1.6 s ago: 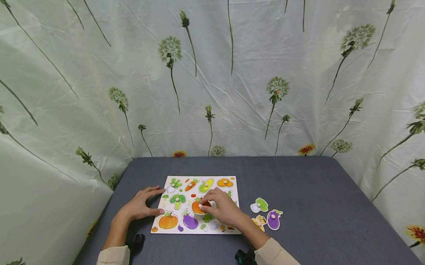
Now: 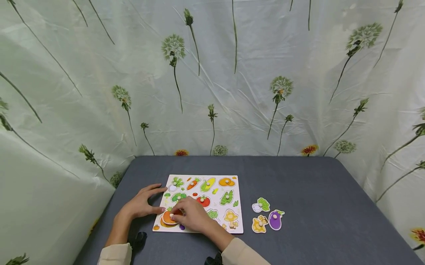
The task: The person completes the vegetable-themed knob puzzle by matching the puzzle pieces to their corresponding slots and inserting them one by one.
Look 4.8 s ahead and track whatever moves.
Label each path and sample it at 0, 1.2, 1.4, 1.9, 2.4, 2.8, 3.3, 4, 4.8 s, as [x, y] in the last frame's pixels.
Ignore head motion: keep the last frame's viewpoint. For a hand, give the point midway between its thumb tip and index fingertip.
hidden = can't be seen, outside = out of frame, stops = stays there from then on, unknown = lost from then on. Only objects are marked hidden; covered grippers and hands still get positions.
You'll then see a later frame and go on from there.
right hand: [167, 218] [164, 221] [165, 221] [167, 223] [179, 215] [200, 207] [224, 204] [257, 206] [268, 217]

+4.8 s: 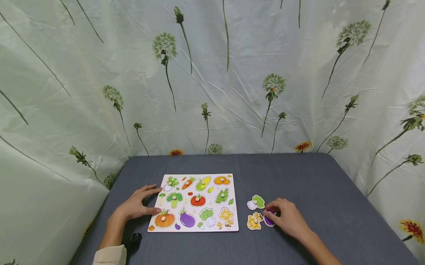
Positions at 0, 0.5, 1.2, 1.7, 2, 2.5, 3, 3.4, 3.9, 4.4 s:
purple eggplant puzzle piece: [270, 218] [270, 217] [269, 211] [257, 203] [245, 202] [230, 201] [215, 204] [205, 207] [195, 212] [186, 218]
right hand: [263, 214] [266, 217] [265, 212] [253, 205] [242, 205] [227, 204] [212, 207] [201, 210] [190, 215] [183, 220]

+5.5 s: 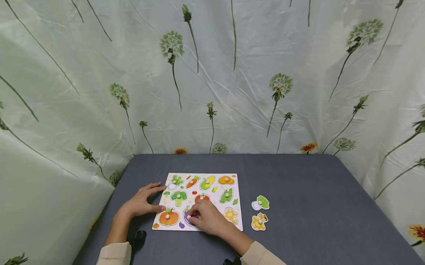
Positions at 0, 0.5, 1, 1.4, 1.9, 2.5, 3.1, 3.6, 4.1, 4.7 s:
green and white cabbage puzzle piece: [260, 203] [260, 203] [260, 203] [260, 203] [260, 203] [260, 203] [260, 203] [258, 201] [249, 197] [235, 200]
right hand: [185, 220] [191, 218] [208, 207] [224, 204] [244, 203] [260, 207] [259, 207] [257, 203] [247, 200] [233, 203]

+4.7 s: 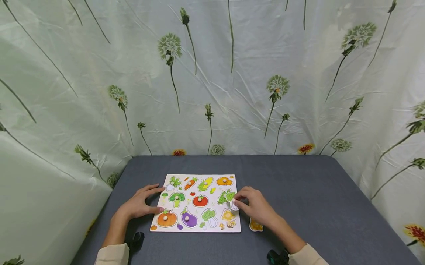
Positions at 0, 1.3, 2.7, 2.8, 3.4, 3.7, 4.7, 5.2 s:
green and white cabbage puzzle piece: [232, 200] [212, 214] [209, 217] stops
right hand: [231, 204] [211, 216] [208, 221] [209, 220] [224, 215] [235, 215] [255, 223] [254, 224]

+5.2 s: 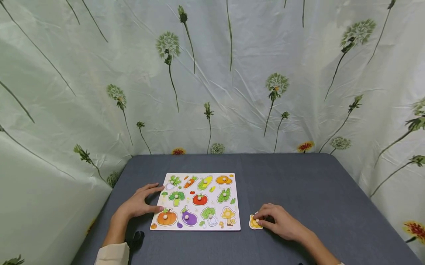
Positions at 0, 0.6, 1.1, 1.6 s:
yellow mushroom puzzle piece: [256, 221] [255, 218] [246, 211] hidden
right hand: [254, 223] [253, 220] [246, 215] unknown

